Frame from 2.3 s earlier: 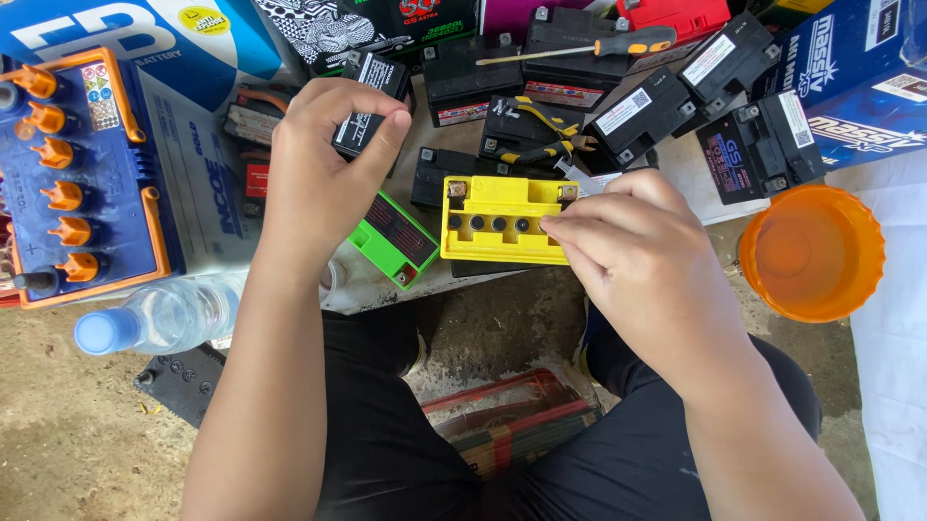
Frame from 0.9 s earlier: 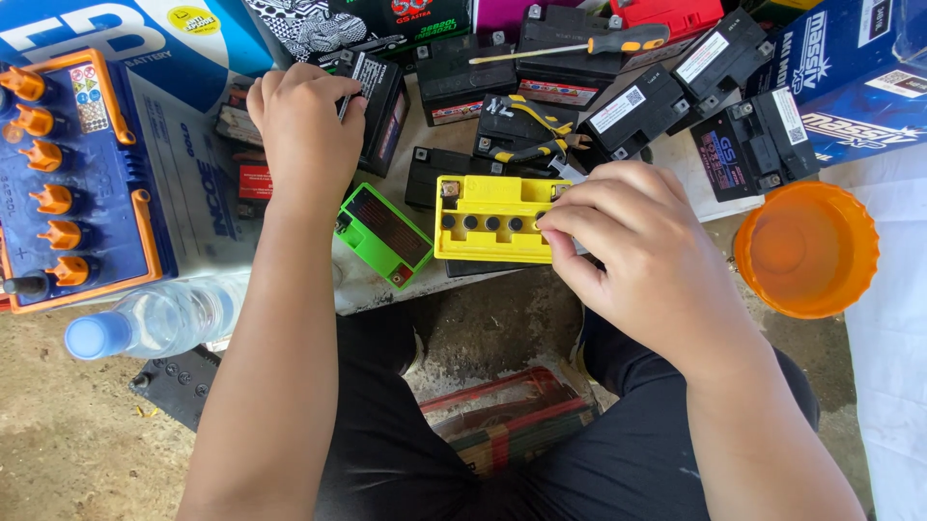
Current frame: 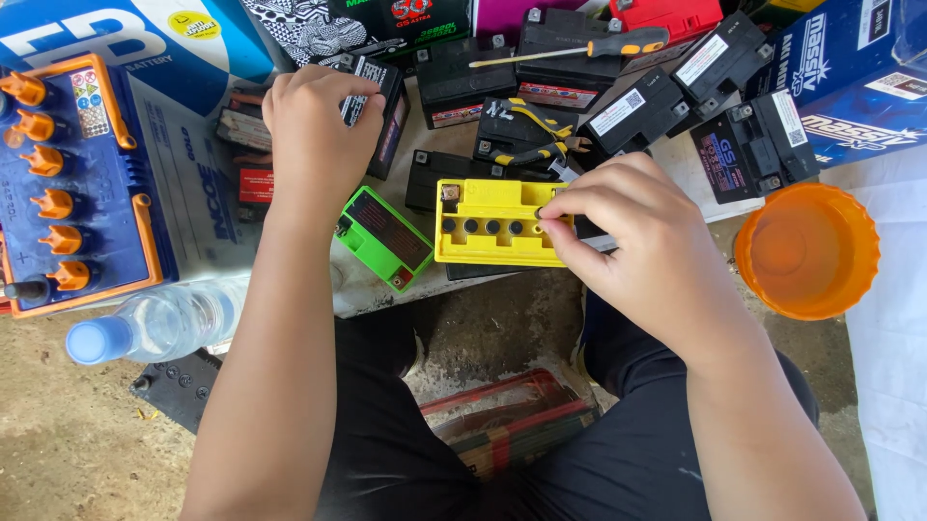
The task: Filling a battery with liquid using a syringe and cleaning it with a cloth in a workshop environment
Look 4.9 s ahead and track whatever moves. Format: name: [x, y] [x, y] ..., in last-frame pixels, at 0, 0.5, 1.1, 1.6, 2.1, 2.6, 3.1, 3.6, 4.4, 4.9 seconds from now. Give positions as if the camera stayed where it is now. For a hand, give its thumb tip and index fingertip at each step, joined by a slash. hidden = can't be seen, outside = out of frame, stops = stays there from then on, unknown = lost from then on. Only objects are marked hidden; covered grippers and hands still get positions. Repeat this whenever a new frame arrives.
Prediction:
small black rubber cap: hidden hidden hidden hidden [530, 233] [566, 221] [559, 227] [559, 229] [555, 227] [563, 222]
left hand: [375, 98]/[379, 89] [384, 97]/[389, 90] [396, 97]/[402, 90] [414, 107]/[420, 97] [527, 250]/[532, 222] [476, 232]/[459, 215] [481, 244]/[471, 230] stops
right hand: [543, 222]/[549, 217] [545, 229]/[537, 214] [551, 242]/[540, 238] [579, 255]/[537, 237] [532, 233]/[545, 230] [581, 210]/[575, 215] [574, 232]/[559, 221] [570, 236]/[560, 219] [561, 223]/[555, 218] [579, 220]/[568, 212]

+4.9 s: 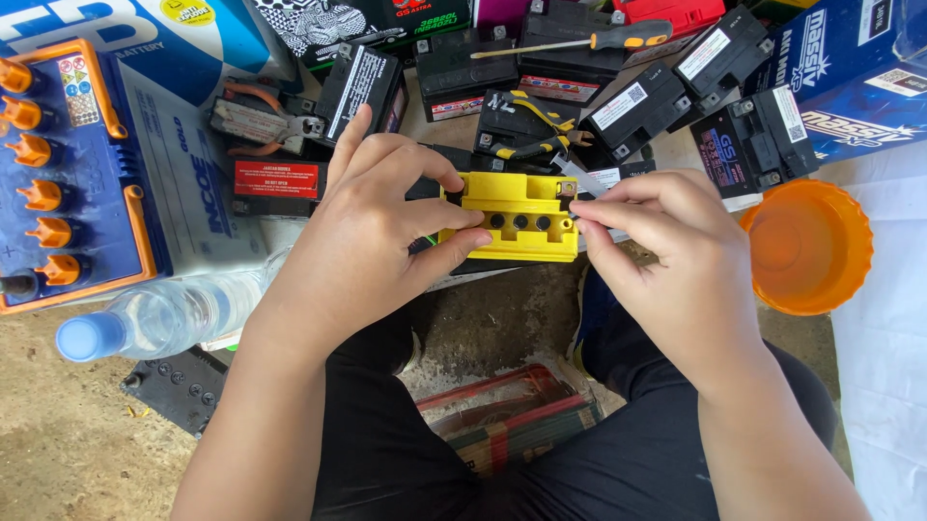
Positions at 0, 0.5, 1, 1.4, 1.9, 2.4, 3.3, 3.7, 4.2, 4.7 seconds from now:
yellow battery: [510, 217] [511, 217] [510, 217] [509, 216] [512, 214] [510, 240] [566, 400] [568, 395] [549, 345] [549, 359]
small black rubber cap: [543, 223] [543, 223] [543, 223] [543, 223] [543, 223] [547, 262] hidden hidden hidden [602, 404]
small black rubber cap: [572, 214] [568, 222] [567, 223] [569, 221] [571, 220] [568, 255] hidden hidden hidden [619, 381]
left hand: [484, 236]/[474, 226] [483, 235]/[477, 225] [481, 233]/[475, 227] [483, 255]/[472, 227] [455, 281]/[449, 134] [449, 280]/[470, 184] [543, 370]/[589, 421] [542, 364]/[592, 421] [513, 356]/[548, 302] [513, 393]/[540, 298]
right hand: [588, 212]/[578, 204] [581, 215]/[570, 210] [591, 242]/[566, 213] [587, 247]/[562, 217] [541, 289]/[566, 151] [535, 275]/[557, 188] [608, 385]/[597, 414] [593, 386]/[581, 418] [556, 362]/[580, 309] [577, 387]/[567, 275]

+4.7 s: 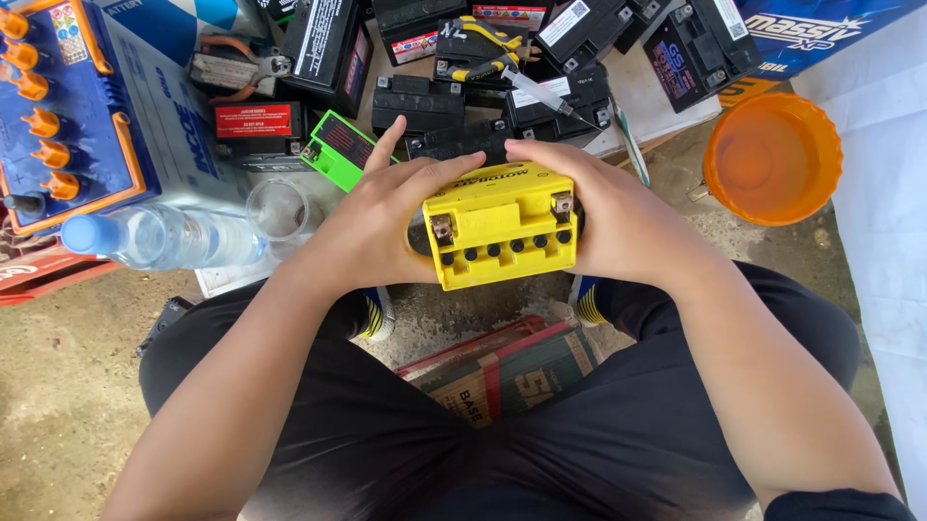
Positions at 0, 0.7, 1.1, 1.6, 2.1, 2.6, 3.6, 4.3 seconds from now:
yellow battery: [501, 227] [497, 232] [489, 214] [500, 211] [507, 214] [500, 196] [440, 132] [439, 127]
green and white toothbrush: [630, 142] [630, 142] [630, 142] [630, 142] [630, 142] [630, 142] [630, 142] [614, 120]
small black rubber cap: [540, 242] [535, 240] hidden hidden hidden hidden [468, 113] [466, 108]
small black rubber cap: [563, 236] [561, 236] hidden hidden hidden hidden [486, 105] [485, 100]
left hand: [474, 267]/[480, 158] [468, 276]/[470, 169] [438, 193]/[477, 187] [464, 185]/[493, 199] [482, 196]/[507, 200] [479, 215]/[476, 160] [429, 197]/[404, 107] [430, 202]/[399, 120]
right hand: [534, 259]/[509, 146] [529, 269]/[502, 147] [527, 207]/[510, 173] [597, 123]/[527, 120] [547, 178]/[534, 123] [524, 130]/[514, 147] [643, 67]/[655, 53] [616, 149]/[635, 116]

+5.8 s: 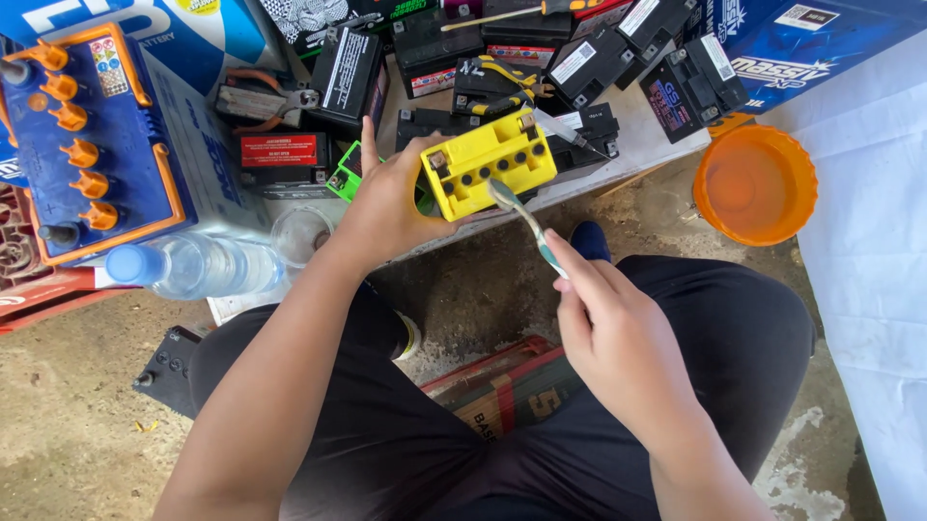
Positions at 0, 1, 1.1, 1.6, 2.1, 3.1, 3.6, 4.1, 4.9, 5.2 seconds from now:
yellow battery: [488, 165] [501, 179] [502, 181] [502, 182] [501, 178] [500, 174] [499, 173] [496, 160] [489, 154] [491, 153]
green and white toothbrush: [533, 230] [536, 244] [523, 244] [513, 248] [515, 243] [535, 222] [551, 219] [591, 194] [504, 228] [522, 223]
small black rubber cap: [520, 158] [534, 177] [536, 182] [537, 185] [535, 179] [535, 172] [533, 171] [528, 153] [521, 140] [521, 138]
small black rubber cap: [537, 149] [552, 172] [554, 178] [555, 180] [553, 174] [553, 166] [551, 165] [547, 147] [538, 133] [538, 132]
left hand: [462, 228]/[447, 141] [475, 219]/[466, 141] [477, 219]/[468, 138] [476, 215]/[469, 141] [478, 218]/[468, 142] [467, 216]/[468, 142] [463, 218]/[465, 144] [460, 223]/[453, 140] [474, 226]/[446, 135] [473, 224]/[446, 122]
right hand: [570, 294]/[548, 233] [585, 295]/[553, 249] [574, 299]/[537, 248] [563, 319]/[534, 260] [576, 320]/[538, 258] [576, 281]/[554, 236] [577, 269]/[565, 228] [598, 254]/[600, 208] [524, 279]/[515, 238] [537, 275]/[531, 235]

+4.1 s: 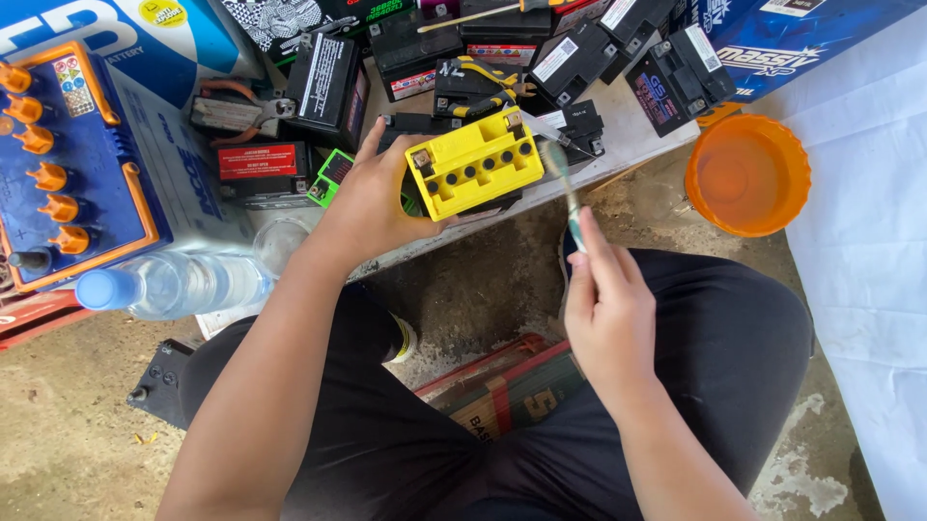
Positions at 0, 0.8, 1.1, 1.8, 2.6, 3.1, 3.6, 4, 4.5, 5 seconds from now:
green and white toothbrush: [569, 198] [487, 237] [507, 233] [480, 232] [493, 226] [676, 86] [624, 97] [617, 126] stops
checkered cloth: hidden hidden hidden hidden hidden hidden outside outside [580, 164] [508, 184]
small black rubber cap: [507, 156] [498, 143] [499, 141] stops
small black rubber cap: [526, 149] [516, 135] stops
left hand: [443, 229]/[431, 144] [456, 232]/[424, 139] [456, 230]/[423, 126] [454, 236]/[425, 120] [417, 251]/[389, 110] outside outside outside [517, 197]/[540, 159] [450, 219]/[385, 111]
right hand: [581, 257]/[581, 211] [508, 284]/[496, 244] [521, 279]/[513, 239] [504, 272]/[490, 236] [525, 272]/[510, 230] [676, 142]/[681, 106] [626, 144]/[636, 126] [622, 137]/[635, 122] [547, 243]/[633, 106] [510, 182]/[519, 153]

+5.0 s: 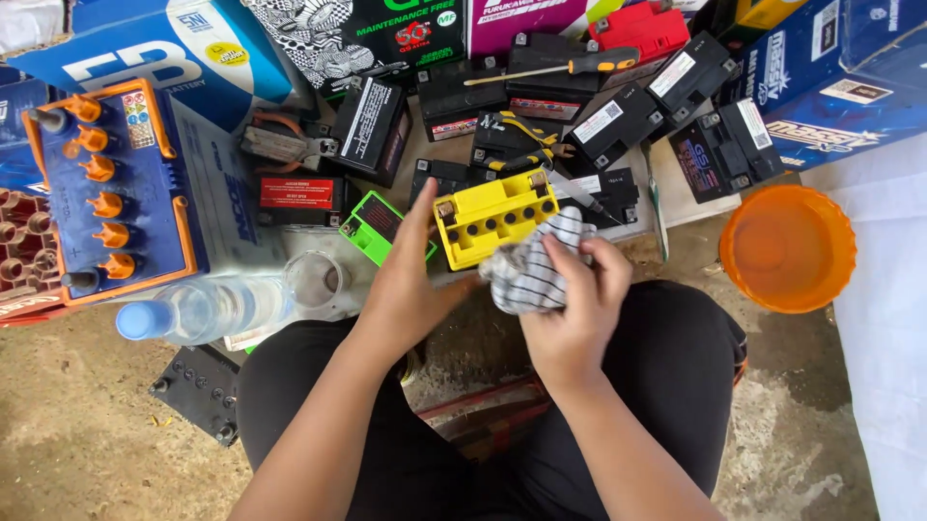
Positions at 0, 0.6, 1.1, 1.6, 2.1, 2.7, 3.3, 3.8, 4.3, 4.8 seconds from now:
yellow battery: [497, 219] [493, 213] [468, 257] [490, 225] [493, 213] [505, 218] [502, 210] [475, 228] [488, 217] [492, 217]
checkered cloth: [536, 265] [503, 269] [460, 210] [549, 180] [497, 243] [605, 217] [488, 258] [491, 232] [506, 239] [508, 239]
left hand: [474, 285]/[424, 178] [468, 274]/[448, 196] [479, 273]/[453, 196] stops
right hand: [538, 260]/[550, 240] [509, 279]/[498, 248] [488, 248]/[461, 187] [550, 213]/[543, 150] [507, 265]/[503, 216] [600, 232]/[602, 188] [500, 285]/[483, 239] [509, 248]/[482, 201] [531, 263]/[506, 208] [531, 264]/[512, 208]

